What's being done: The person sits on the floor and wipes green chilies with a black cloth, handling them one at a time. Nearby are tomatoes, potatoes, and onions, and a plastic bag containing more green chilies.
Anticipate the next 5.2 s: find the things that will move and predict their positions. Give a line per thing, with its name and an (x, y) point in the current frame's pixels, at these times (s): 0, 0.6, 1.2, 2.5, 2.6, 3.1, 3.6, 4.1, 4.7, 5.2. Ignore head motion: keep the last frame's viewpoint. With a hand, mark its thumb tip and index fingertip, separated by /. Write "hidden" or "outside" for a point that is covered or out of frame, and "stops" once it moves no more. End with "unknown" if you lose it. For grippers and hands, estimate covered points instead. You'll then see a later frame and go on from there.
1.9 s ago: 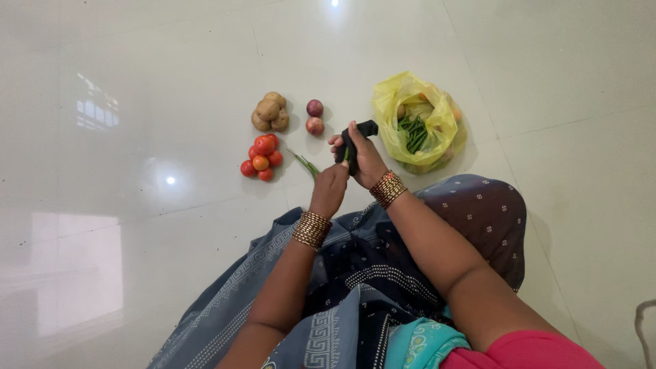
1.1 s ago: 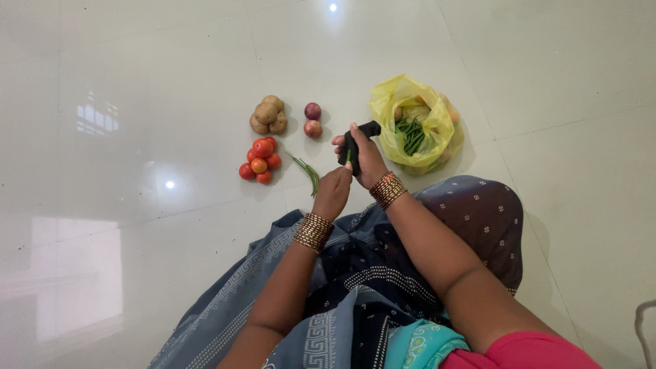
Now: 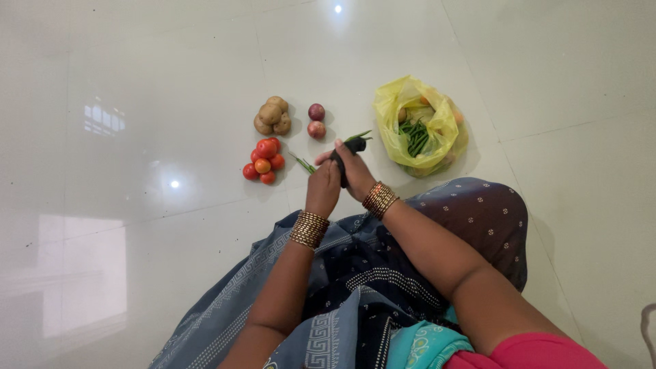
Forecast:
black cloth: (345, 154) (349, 151) (356, 146) (352, 148) (356, 144) (359, 142) (344, 150) (354, 147) (357, 146) (342, 155)
left hand: (335, 161)/(338, 167) (342, 162)/(342, 177) (347, 163)/(345, 180) (342, 162)/(341, 175) (349, 163)/(347, 175) (347, 167)/(339, 174) (332, 158)/(333, 157) (342, 166)/(340, 169) (346, 168)/(346, 171) (329, 165)/(334, 174)
right hand: (339, 141)/(319, 162) (343, 134)/(327, 157) (353, 128)/(338, 147) (344, 133)/(330, 153) (352, 127)/(337, 146) (349, 127)/(339, 146) (335, 136)/(320, 156) (346, 135)/(332, 152) (352, 133)/(336, 150) (330, 149)/(316, 166)

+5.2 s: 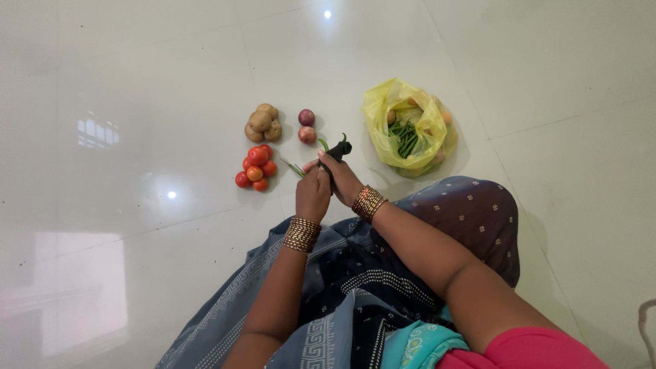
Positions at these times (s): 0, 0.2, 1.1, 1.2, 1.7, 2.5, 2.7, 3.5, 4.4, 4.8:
black cloth: (334, 158) (344, 151) (347, 149) (352, 145) (337, 157) (337, 153) (350, 148) (348, 147) (346, 148) (336, 158)
small bunch of green chilies: (327, 156) (338, 161) (340, 159) (338, 161) (339, 158) (339, 152) (340, 160) (343, 152) (339, 150) (331, 154)
left hand: (321, 169)/(326, 177) (330, 171)/(333, 187) (338, 170)/(338, 181) (340, 169)/(335, 175) (331, 168)/(332, 176) (333, 170)/(333, 176) (342, 173)/(341, 180) (340, 170)/(341, 179) (340, 171)/(333, 169) (326, 169)/(333, 173)
right hand: (322, 153)/(308, 170) (338, 137)/(328, 155) (341, 136)/(329, 153) (348, 132)/(334, 147) (328, 148)/(314, 168) (327, 145)/(318, 163) (341, 133)/(329, 152) (338, 135)/(327, 154) (337, 137)/(328, 156) (327, 148)/(313, 168)

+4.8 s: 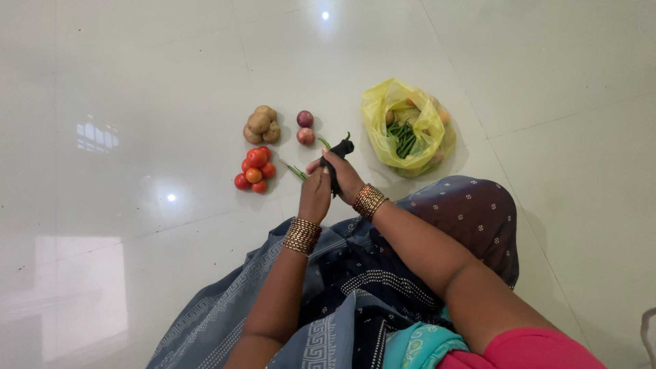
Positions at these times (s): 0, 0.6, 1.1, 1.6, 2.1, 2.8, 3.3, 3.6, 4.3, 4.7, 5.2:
black cloth: (335, 159) (338, 155) (349, 148) (337, 154) (355, 146) (363, 143) (351, 147) (376, 141) (538, 175) (540, 179) (546, 187)
small bunch of green chilies: (330, 156) (334, 151) (340, 157) (335, 154) (344, 153) (353, 161) (346, 149) (358, 165) (526, 180) (521, 191) (520, 199)
left hand: (325, 170)/(332, 174) (325, 167)/(329, 170) (338, 172)/(335, 175) (331, 175)/(332, 184) (341, 168)/(340, 175) (353, 174)/(349, 186) (342, 173)/(341, 180) (360, 182)/(346, 185) (250, 238)/(218, 232) (258, 212)/(231, 221) (347, 243)/(342, 244)
right hand: (325, 149)/(312, 170) (330, 143)/(315, 164) (342, 135)/(327, 152) (327, 144)/(315, 164) (344, 136)/(334, 154) (356, 131)/(348, 147) (342, 141)/(335, 161) (368, 125)/(361, 143) (560, 145)/(535, 166) (562, 146)/(535, 172) (568, 154)/(536, 180)

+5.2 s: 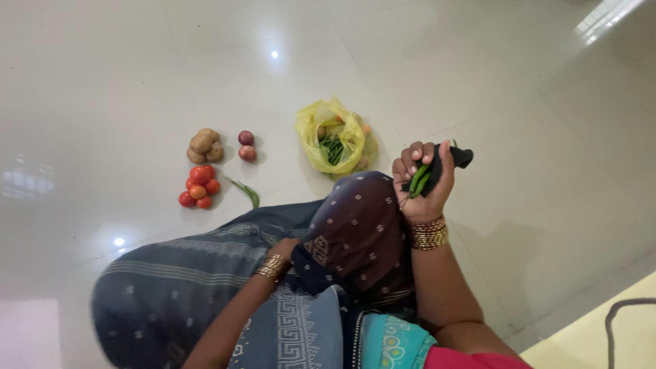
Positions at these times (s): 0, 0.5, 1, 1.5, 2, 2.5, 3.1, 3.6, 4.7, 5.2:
black cloth: (438, 167) (450, 168) (447, 167) (452, 163) (396, 147) (296, 165) (294, 169) (289, 160) (280, 170) (286, 167)
small bunch of green chilies: (421, 178) (431, 180) (426, 179) (430, 173) (374, 163) (285, 189) (285, 191) (278, 179) stops
left hand: (303, 248)/(298, 250) (318, 237)/(319, 232) (327, 244)/(326, 246) (307, 245)/(307, 244) (315, 249)/(312, 243) (315, 233)/(304, 222) (309, 246)/(304, 245) (264, 178)/(272, 182) (271, 185)/(274, 192) (274, 183)/(272, 191)
right hand: (449, 140)/(429, 162) (463, 141)/(440, 163) (457, 144)/(436, 164) (460, 141)/(441, 158) (396, 127)/(385, 145) (282, 158)/(280, 176) (281, 163)/(281, 182) (279, 151)/(274, 169) (269, 164)/(263, 184) (276, 157)/(269, 172)

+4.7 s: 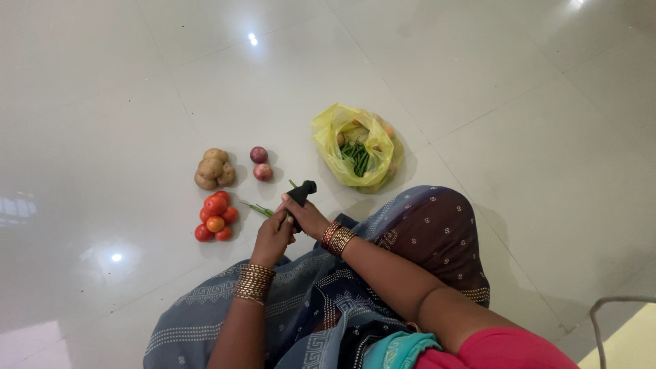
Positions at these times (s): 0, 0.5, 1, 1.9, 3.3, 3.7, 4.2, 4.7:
black cloth: (298, 200) (304, 196) (299, 201) (290, 194) (278, 202) (263, 205) (275, 201) (276, 200)
small bunch of green chilies: (291, 205) (293, 208) (291, 203) (291, 189) (280, 199) (260, 197) (275, 197) (277, 195)
left hand: (291, 218)/(295, 224) (295, 217)/(293, 225) (293, 216)/(294, 225) (289, 210)/(289, 213) (277, 212)/(279, 215) (259, 212)/(272, 217) (278, 214)/(276, 214) (277, 216)/(276, 217)
right hand: (286, 196)/(282, 216) (293, 187)/(287, 203) (287, 192)/(277, 211) (283, 192)/(284, 181) (282, 191)/(266, 188) (272, 195)/(251, 196) (271, 192)/(265, 199) (273, 189)/(268, 199)

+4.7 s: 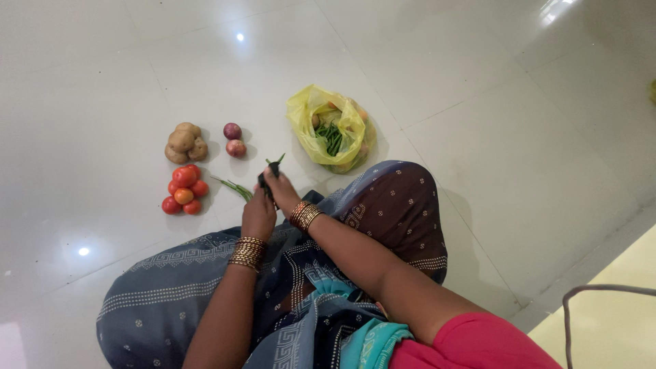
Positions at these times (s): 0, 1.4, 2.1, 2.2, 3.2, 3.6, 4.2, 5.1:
black cloth: (269, 179) (282, 171) (286, 174) (284, 176) (276, 180) (281, 175) (287, 170) (287, 170)
small bunch of green chilies: (270, 174) (279, 181) (280, 187) (279, 186) (277, 174) (280, 173) (283, 184) (282, 187)
left hand: (269, 194)/(268, 196) (279, 192)/(276, 195) (282, 197)/(276, 192) (279, 197)/(274, 191) (274, 192)/(274, 193) (278, 194)/(278, 189) (282, 192)/(281, 189) (279, 192)/(285, 197)
right hand: (266, 168)/(260, 178) (280, 158)/(274, 168) (283, 161)/(279, 169) (280, 166)/(277, 174) (271, 172)/(268, 182) (278, 164)/(275, 173) (284, 160)/(281, 168) (284, 158)/(281, 167)

